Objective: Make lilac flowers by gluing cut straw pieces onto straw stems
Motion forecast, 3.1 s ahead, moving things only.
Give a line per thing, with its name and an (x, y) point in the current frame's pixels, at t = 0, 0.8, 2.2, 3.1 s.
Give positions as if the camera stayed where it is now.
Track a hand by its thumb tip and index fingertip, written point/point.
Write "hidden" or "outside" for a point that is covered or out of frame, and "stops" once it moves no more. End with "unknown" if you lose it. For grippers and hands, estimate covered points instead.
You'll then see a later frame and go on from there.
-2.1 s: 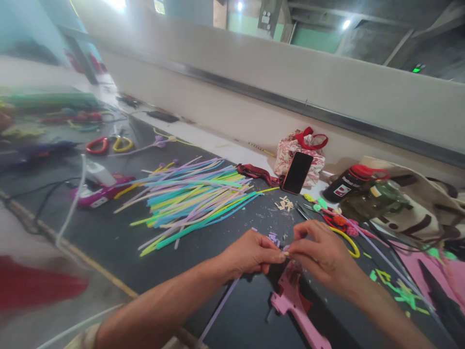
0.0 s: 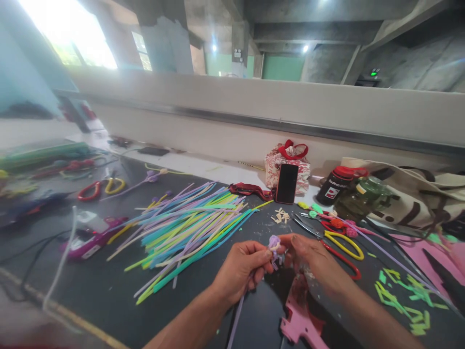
lilac stem with flower head: (243, 296) (250, 267) (254, 263) (264, 272)
left hand: (273, 251)/(268, 261) (268, 239)/(268, 244) (271, 239)/(261, 245) (265, 232)/(263, 237)
right hand: (291, 238)/(276, 244) (268, 236)/(267, 237) (273, 240)/(268, 236) (255, 248)/(261, 262)

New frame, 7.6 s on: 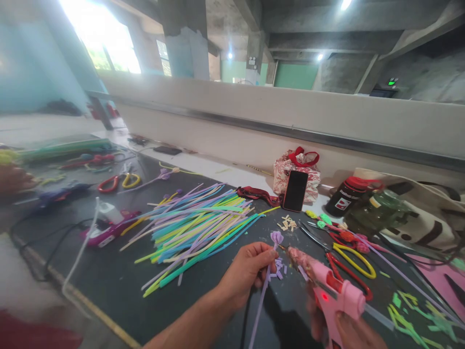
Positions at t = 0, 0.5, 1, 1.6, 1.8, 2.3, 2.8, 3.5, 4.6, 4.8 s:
lilac stem with flower head: (266, 282) (261, 279) (263, 270) (261, 260) (260, 261) (260, 262) (261, 264) (265, 270) (260, 278) (261, 280)
small cream straw piece: hidden hidden hidden hidden hidden hidden (293, 223) (279, 238) (275, 251) (276, 252)
left hand: (279, 251)/(274, 263) (272, 245)/(270, 254) (269, 244)/(270, 252) (267, 239)/(268, 250) (267, 239)/(268, 249) (268, 240)/(268, 249) (269, 240)/(269, 250) (270, 241)/(267, 254) (274, 246)/(270, 264) (276, 247)/(271, 265)

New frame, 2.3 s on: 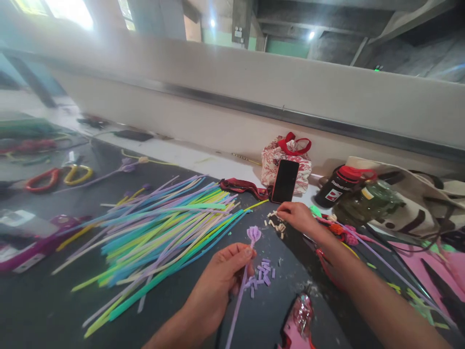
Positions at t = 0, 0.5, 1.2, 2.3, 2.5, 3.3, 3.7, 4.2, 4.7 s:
lilac stem with flower head: (243, 279) (245, 281) (250, 288) (244, 304) (244, 307) (240, 307) (237, 314) (239, 319) (239, 321)
small cream straw piece: hidden (282, 219) (268, 243) (262, 264) (263, 267) (273, 268) (280, 267) (276, 271) (275, 269)
left hand: (254, 249)/(254, 260) (255, 250)/(255, 260) (256, 251)/(253, 266) (261, 260)/(256, 283) (263, 262)/(257, 284) (263, 265)/(262, 273) (267, 272)/(267, 279) (271, 275)/(268, 284) (273, 278)/(267, 288)
right hand: (274, 214)/(277, 216) (279, 212)/(280, 216) (272, 244)/(271, 244) (263, 262)/(266, 270) (265, 266)/(269, 276) (281, 269)/(282, 277) (289, 266)/(292, 276) (284, 267)/(284, 277) (282, 266)/(282, 274)

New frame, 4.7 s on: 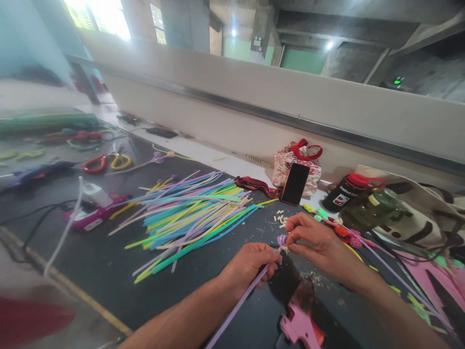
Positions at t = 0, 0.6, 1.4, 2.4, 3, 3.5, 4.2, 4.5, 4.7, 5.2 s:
lilac stem with flower head: (254, 283) (253, 284) (252, 283) (251, 282) (257, 272) (260, 272) (265, 276) (264, 277) (262, 276) (256, 277)
left hand: (283, 255)/(277, 263) (284, 257)/(277, 263) (282, 257)/(278, 264) (282, 256)/(279, 262) (278, 244)/(275, 252) (280, 246)/(274, 256) (283, 255)/(277, 268) (284, 255)/(276, 266) (283, 252)/(276, 264) (279, 260)/(277, 268)
right hand: (291, 246)/(291, 252) (290, 244)/(292, 251) (289, 243)/(291, 250) (289, 240)/(290, 245) (293, 243)/(292, 234) (281, 249)/(279, 242) (289, 260)/(282, 238) (289, 256)/(282, 239) (300, 249)/(289, 233) (301, 262)/(288, 234)

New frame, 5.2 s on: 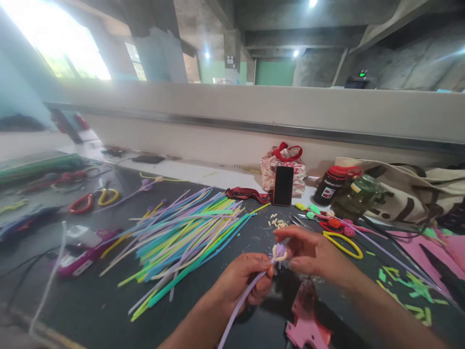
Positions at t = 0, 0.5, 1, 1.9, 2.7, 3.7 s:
lilac stem with flower head: (250, 287) (248, 294) (256, 287) (248, 277) (250, 280) (260, 292)
small cream straw piece: (275, 252) (280, 258) (269, 243) (266, 237) (265, 236) hidden
left hand: (270, 265)/(270, 274) (276, 271)/(275, 281) (267, 261)/(256, 264) (262, 245)/(254, 258) (262, 245)/(256, 258) (269, 253)/(266, 262)
right hand: (289, 263)/(275, 237) (286, 274)/(270, 245) (313, 236)/(308, 231) (293, 225)/(287, 227) (289, 226)/(287, 227) (275, 257)/(267, 263)

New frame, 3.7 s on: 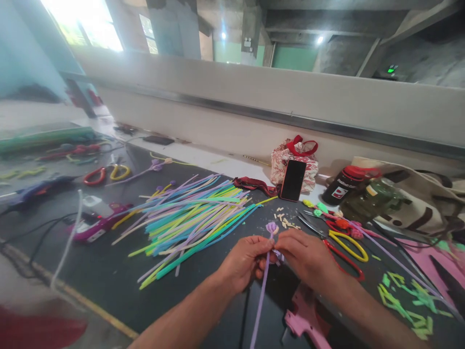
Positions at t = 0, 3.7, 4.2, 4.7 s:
lilac stem with flower head: (264, 279) (249, 293) (251, 286) (259, 285)
left hand: (277, 243)/(272, 252) (268, 250)/(271, 258) (271, 245)/(269, 252) (282, 248)/(274, 259)

